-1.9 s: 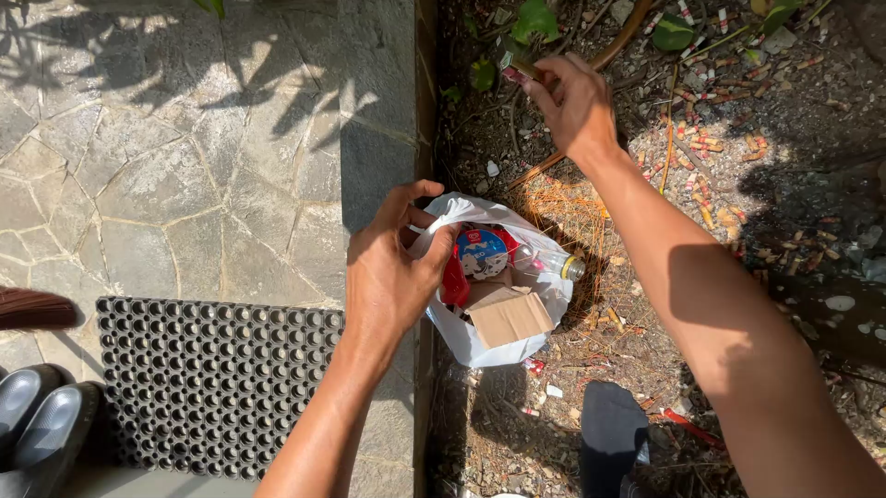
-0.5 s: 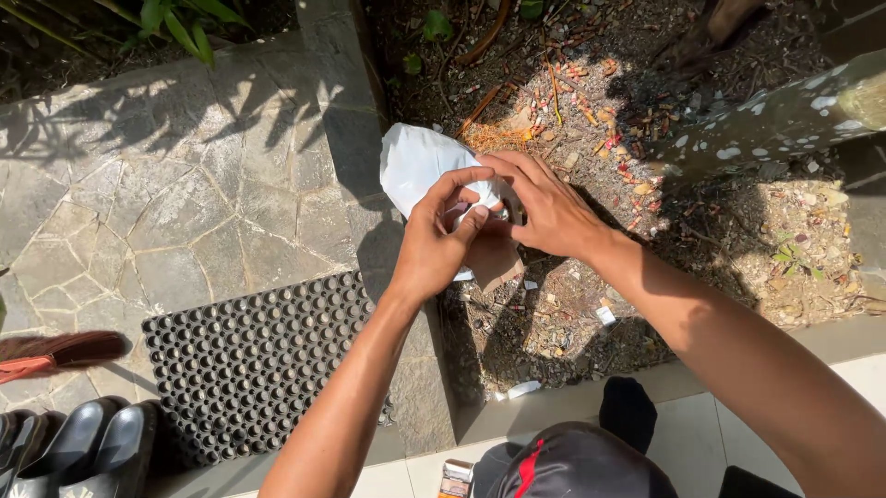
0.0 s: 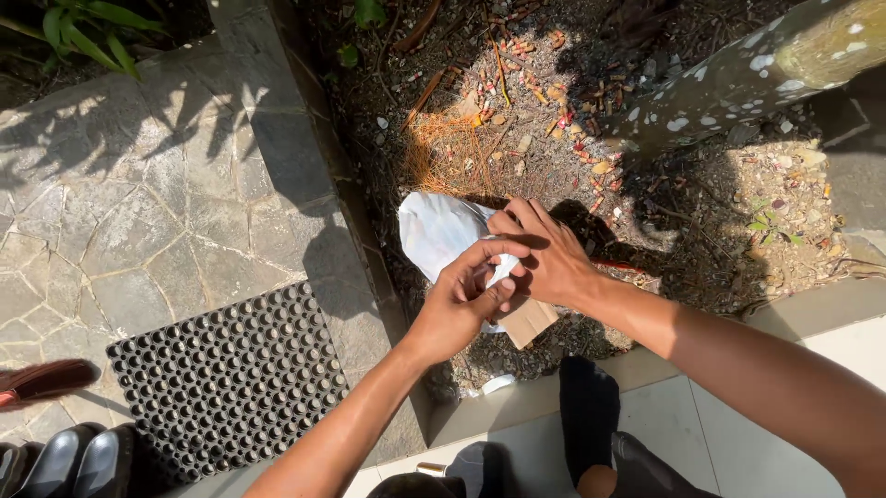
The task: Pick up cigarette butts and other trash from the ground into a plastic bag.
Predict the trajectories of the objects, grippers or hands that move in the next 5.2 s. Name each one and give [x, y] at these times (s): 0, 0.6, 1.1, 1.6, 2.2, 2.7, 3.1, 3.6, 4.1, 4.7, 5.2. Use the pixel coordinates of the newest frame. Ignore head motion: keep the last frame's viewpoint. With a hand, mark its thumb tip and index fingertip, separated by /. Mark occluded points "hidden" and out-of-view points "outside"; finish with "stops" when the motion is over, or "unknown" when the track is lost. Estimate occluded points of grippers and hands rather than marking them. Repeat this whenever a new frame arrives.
white plastic bag: [450, 246] [487, 274] [484, 271] [429, 260] [443, 258] [464, 252] [457, 248] [459, 246] [452, 257] [445, 249] [447, 234]
red and yellow wrapper: hidden [472, 261] [461, 261] [408, 262] [421, 259] [444, 248] [436, 244] [436, 246] hidden hidden hidden
tangle of orange strands: [450, 152] [450, 152] [450, 152] [450, 152] [485, 156] [555, 110] [515, 141] [592, 78] [456, 253] [448, 263] [431, 236]
left hand: [515, 285]/[527, 257] [435, 284]/[430, 252] [428, 299]/[421, 261] [370, 287]/[364, 261] [396, 288]/[389, 257] [438, 268]/[436, 241] [423, 282]/[421, 248] [427, 282]/[424, 246] [430, 286]/[414, 262] [438, 291]/[421, 252] [391, 240]/[378, 208]
right hand: [503, 277]/[500, 231] [539, 259]/[553, 237] [551, 263]/[553, 243] [485, 176]/[471, 151] [525, 170]/[519, 172] [560, 114]/[582, 91] [531, 174]/[530, 137] [566, 101]/[565, 96] [450, 305]/[447, 297] [462, 307]/[448, 285] [567, 221]/[562, 208]

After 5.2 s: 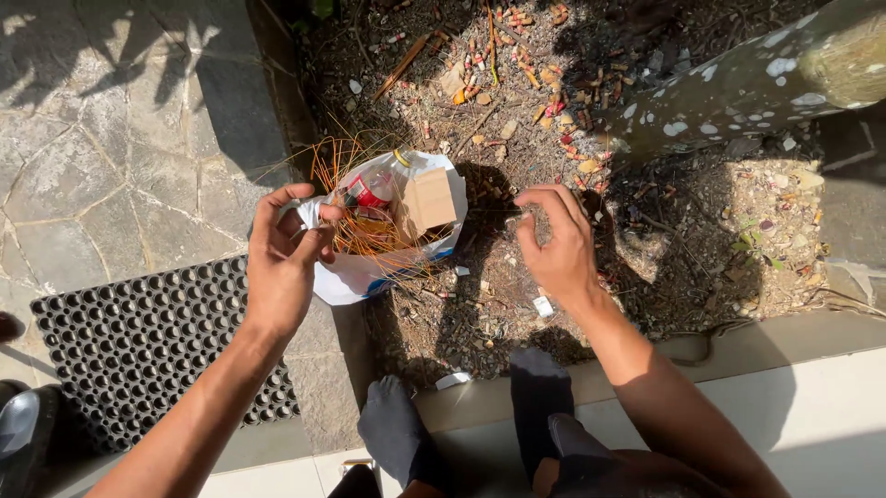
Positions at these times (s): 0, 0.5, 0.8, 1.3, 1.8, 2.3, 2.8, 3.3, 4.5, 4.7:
white plastic bag: [388, 225] [399, 228] [400, 231] [401, 233] [405, 232] [427, 242] [420, 230] [421, 236] [435, 231] [436, 230]
tangle of orange strands: [363, 228] [380, 236] [381, 240] [382, 242] [389, 238] [408, 240] [412, 228] [417, 233] [426, 227] [428, 225]
brown cigarette butts: hidden hidden hidden hidden hidden hidden hidden hidden [589, 208] [547, 213]
left hand: [320, 228]/[307, 190] [337, 241]/[327, 203] [341, 242]/[329, 206] [342, 246]/[331, 208] [351, 243]/[337, 204] [375, 253]/[369, 209] [370, 246]/[364, 207] [374, 250]/[366, 209] [376, 237]/[365, 195] [377, 231]/[367, 191]
right hand: [526, 218]/[522, 203] [586, 196]/[597, 185] [613, 168]/[601, 173] [617, 179]/[603, 174] [575, 213]/[601, 184] [579, 200]/[598, 187] [586, 204]/[599, 190] [577, 201]/[599, 187] [582, 205]/[582, 198] [558, 195]/[558, 186]

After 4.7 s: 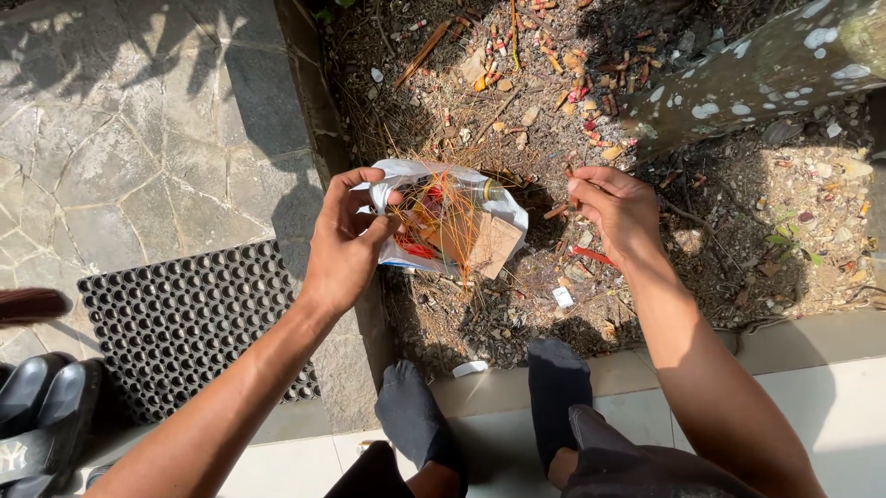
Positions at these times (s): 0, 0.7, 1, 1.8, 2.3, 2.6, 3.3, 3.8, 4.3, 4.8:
white plastic bag: [446, 219] [400, 209] [421, 207] [427, 213] [435, 213] [440, 216] [439, 220] [438, 219] [437, 218] [411, 210]
tangle of orange strands: [438, 213] [387, 201] [396, 202] [403, 206] [406, 201] [408, 209] [410, 215] [411, 215] [412, 215] [387, 205]
left hand: [387, 218]/[378, 177] [329, 193]/[311, 161] [344, 186]/[324, 150] [354, 197]/[338, 158] [363, 193]/[353, 155] [371, 206]/[362, 165] [374, 208]/[363, 171] [372, 211]/[363, 170] [378, 212]/[363, 175] [342, 199]/[332, 163]
right hand: [573, 186]/[574, 177] [475, 232]/[464, 225] [672, 188]/[693, 187] [679, 205]/[695, 197] [689, 201]/[698, 198] [691, 201]/[699, 202] [638, 229]/[655, 216] [651, 226]/[660, 221] [647, 216]/[642, 207] [465, 250]/[447, 215]

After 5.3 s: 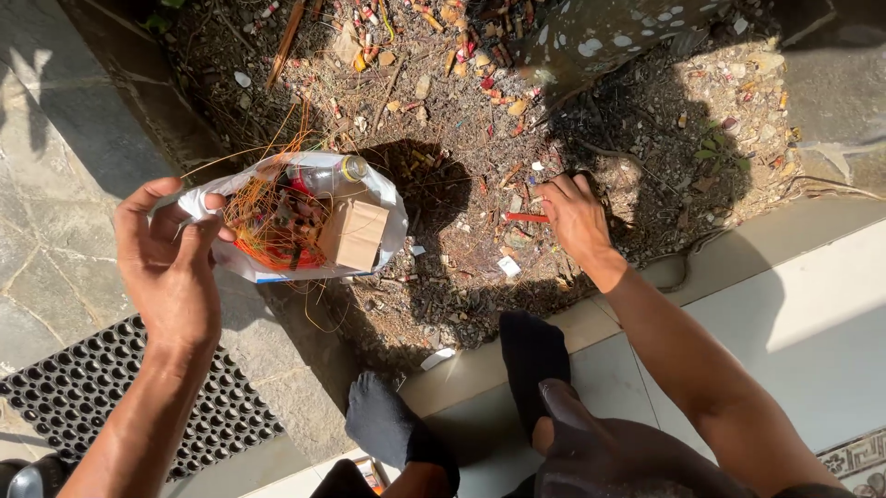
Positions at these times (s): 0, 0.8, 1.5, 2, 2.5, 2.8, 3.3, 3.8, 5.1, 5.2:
white plastic bag: [307, 219] [328, 220] [307, 215] [303, 192] [294, 190] [298, 191] [301, 193] [305, 192] [314, 189] [313, 189]
tangle of orange strands: [274, 221] [296, 228] [275, 216] [284, 196] [278, 195] [280, 196] [281, 198] [283, 198] [292, 191] [291, 191]
long red wrapper strip: [527, 217] [485, 186] hidden hidden hidden hidden hidden hidden hidden hidden
left hand: [209, 217]/[172, 186] [244, 239]/[222, 205] [207, 236]/[174, 208] [193, 203]/[162, 174] [194, 200]/[158, 169] [197, 213]/[164, 181] [198, 214]/[169, 183] [213, 211]/[178, 182] [216, 206]/[178, 170] [213, 208]/[177, 172]
right hand: [547, 202]/[541, 190] [492, 204]/[493, 193] [428, 256]/[411, 248] [561, 228]/[564, 216] [578, 212]/[579, 200] [570, 210]/[586, 205] [571, 210]/[580, 198] [533, 260]/[548, 230] [606, 287]/[604, 262] [605, 286]/[606, 260]

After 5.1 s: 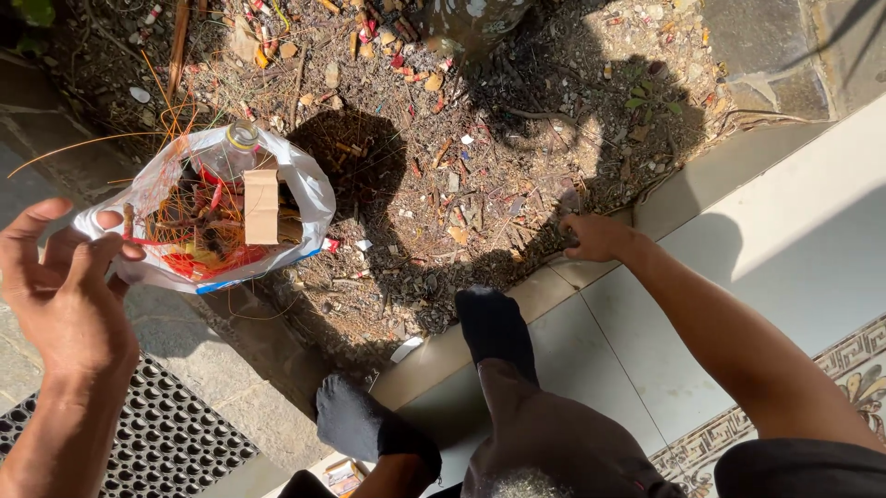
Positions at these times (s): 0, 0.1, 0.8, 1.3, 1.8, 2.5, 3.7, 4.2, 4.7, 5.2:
white plastic bag: [221, 208] [221, 208] [225, 210] [227, 209] [232, 213] [190, 216] [210, 215] [209, 215] [177, 225] [182, 224]
tangle of orange strands: [197, 214] [197, 215] [203, 217] [203, 217] [208, 226] [169, 220] [179, 234] [159, 217] [153, 235] [161, 234]
clear plastic wrapper: [569, 208] [567, 208] [574, 207] [605, 195] [484, 237] [176, 243] [144, 191] [150, 225] [153, 245] [151, 237]
left hand: [111, 242]/[58, 213] [110, 246]/[58, 215] [114, 244]/[66, 216] [108, 243]/[61, 215] [126, 246]/[84, 224] [63, 252]/[18, 232] [115, 239]/[79, 211] [101, 253]/[63, 225] [43, 249]/[0, 231] [56, 257]/[12, 237]
right hand: [568, 254]/[563, 231] [567, 254]/[565, 228] [562, 223]/[572, 209] [591, 194]/[600, 186] [470, 257]/[467, 248] [331, 246]/[306, 237] [224, 222]/[213, 204] [181, 275]/[175, 274] [517, 190]/[505, 193] [509, 204]/[523, 199]

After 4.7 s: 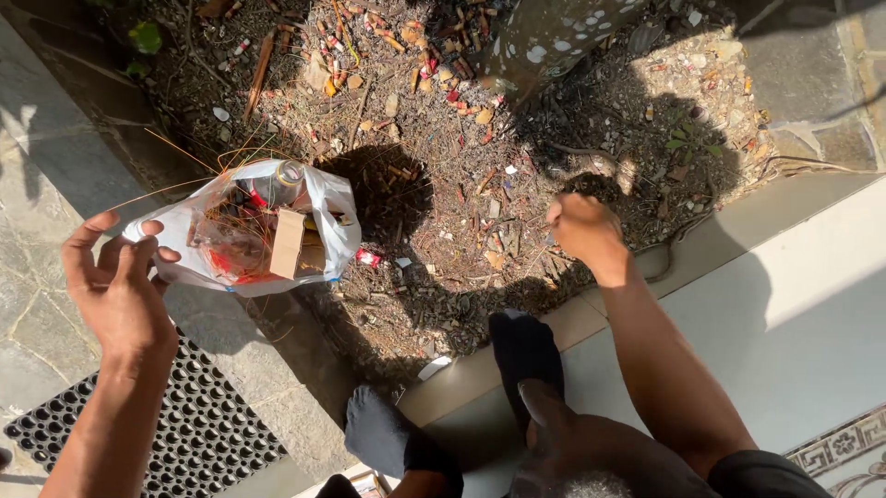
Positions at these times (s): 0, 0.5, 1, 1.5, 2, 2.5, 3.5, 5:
white plastic bag: [252, 227] [258, 227] [260, 230] [263, 231] [262, 232] [272, 232] [287, 227] [251, 216]
tangle of orange strands: [231, 235] [239, 234] [240, 239] [243, 239] [244, 241] [249, 240] [260, 236] [229, 230]
clear plastic wrapper: [230, 243] [231, 237] [229, 239] [235, 242] [236, 245] [244, 249] [256, 239] hidden
small crumpled white scrap: hidden [549, 227] [537, 235] [554, 236] [569, 238] [567, 229] [562, 211] hidden
left hand: [141, 241]/[109, 222] [153, 249]/[120, 228] [153, 247]/[121, 230] [152, 255]/[129, 232] [153, 254]/[127, 231] [168, 244]/[140, 224] [199, 238]/[168, 218] [138, 213]/[108, 199]
right hand: [565, 217]/[552, 218] [553, 229]/[567, 225] [545, 249]/[536, 223] [560, 243]/[552, 234] [557, 246]/[562, 237] [534, 226]/[534, 210] [546, 217]/[553, 211] [517, 200]/[518, 195]

